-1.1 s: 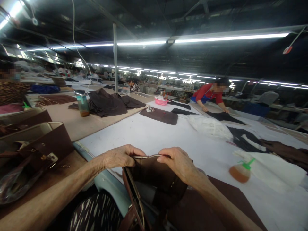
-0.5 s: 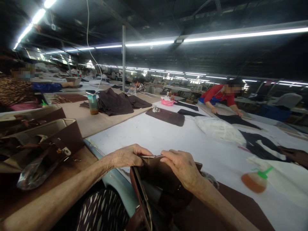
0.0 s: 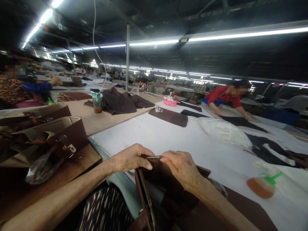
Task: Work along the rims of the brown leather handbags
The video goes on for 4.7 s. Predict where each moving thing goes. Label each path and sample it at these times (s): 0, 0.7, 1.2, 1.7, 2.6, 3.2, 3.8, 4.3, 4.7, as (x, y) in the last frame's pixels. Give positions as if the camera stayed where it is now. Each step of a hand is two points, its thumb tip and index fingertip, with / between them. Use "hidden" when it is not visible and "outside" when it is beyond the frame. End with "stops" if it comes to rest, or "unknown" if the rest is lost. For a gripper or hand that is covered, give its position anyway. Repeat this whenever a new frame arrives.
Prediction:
brown leather handbag: (166, 196) (167, 198) (168, 199) (165, 204) (179, 213) (171, 204) (175, 203) stops
left hand: (153, 170)/(157, 167) (154, 161)/(153, 169) (152, 162)/(153, 162) (151, 167)/(143, 140) (144, 180)/(153, 169) (137, 166)/(143, 161) (142, 170)/(153, 166) (147, 171)/(152, 167) (146, 170)/(153, 168)
right hand: (163, 157)/(167, 165) (157, 158)/(160, 163) (158, 159)/(156, 160) (149, 158)/(152, 163) (189, 167)/(197, 178) (185, 168)/(190, 177) (186, 167)/(192, 176) stops

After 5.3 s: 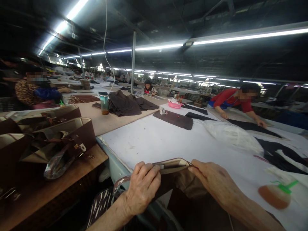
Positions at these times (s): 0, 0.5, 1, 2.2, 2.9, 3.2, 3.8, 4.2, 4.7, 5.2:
left hand: (155, 180)/(161, 175) (157, 173)/(165, 172) (167, 160)/(172, 157) (184, 164)/(186, 167) (173, 171)/(174, 165) (171, 167)/(171, 167) (175, 163)/(178, 165) (174, 167)/(175, 165) (167, 164)/(166, 169) (165, 160)/(164, 168)
right hand: (192, 168)/(196, 176) (193, 168)/(192, 173) (190, 166)/(193, 173) (192, 164)/(195, 174) (187, 161)/(191, 170) (186, 162)/(191, 170) (187, 162)/(191, 172) (181, 160)/(187, 168) (181, 159)/(188, 167) (182, 160)/(182, 166)

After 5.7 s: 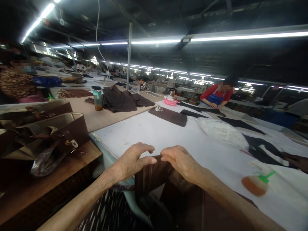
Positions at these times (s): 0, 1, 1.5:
brown leather handbag: (169, 194) (166, 198) (164, 201)
left hand: (154, 160)/(154, 154) (143, 165)/(146, 167) (144, 168)/(145, 168)
right hand: (162, 158)/(170, 164) (151, 161)/(157, 170) (148, 163)/(156, 170)

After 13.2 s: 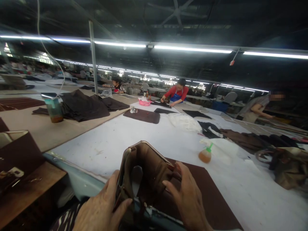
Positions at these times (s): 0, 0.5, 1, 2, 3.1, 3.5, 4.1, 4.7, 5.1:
brown leather handbag: (147, 181) (167, 182) (175, 186) (172, 183) (182, 180) (178, 178) (176, 180) (178, 180) (179, 179)
left hand: (122, 196)/(119, 173) (133, 179)/(133, 159) (150, 172)/(155, 152) (171, 151)/(180, 148) (180, 149)/(178, 151) (180, 152)/(180, 155) (180, 157)/(181, 162) (179, 161)/(179, 164) (181, 156)/(180, 158)
right hand: (169, 180)/(178, 164) (196, 168)/(194, 170) (195, 179)/(193, 181) (199, 175)/(194, 168) (206, 163)/(198, 159) (203, 162)/(198, 157) (200, 162)/(196, 162) (200, 161)/(196, 160) (199, 160)/(194, 156)

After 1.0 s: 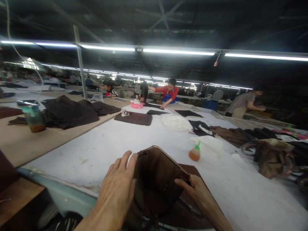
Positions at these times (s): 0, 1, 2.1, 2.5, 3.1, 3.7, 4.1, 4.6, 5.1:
brown leather handbag: (155, 189) (153, 187) (163, 182) (160, 180) (157, 182) (159, 183) (161, 181) (158, 181) (157, 182)
left hand: (128, 178)/(135, 156) (154, 153)/(162, 150) (163, 151)/(161, 152) (162, 153)/(162, 156) (162, 159)/(162, 163) (161, 162)/(162, 165) (164, 157)/(162, 159) (163, 164)/(163, 166) (161, 163)/(164, 167)
right hand: (177, 180)/(176, 181) (180, 175)/(178, 168) (187, 162)/(181, 158) (185, 161)/(182, 157) (183, 161)/(180, 162) (182, 161)/(180, 160) stops

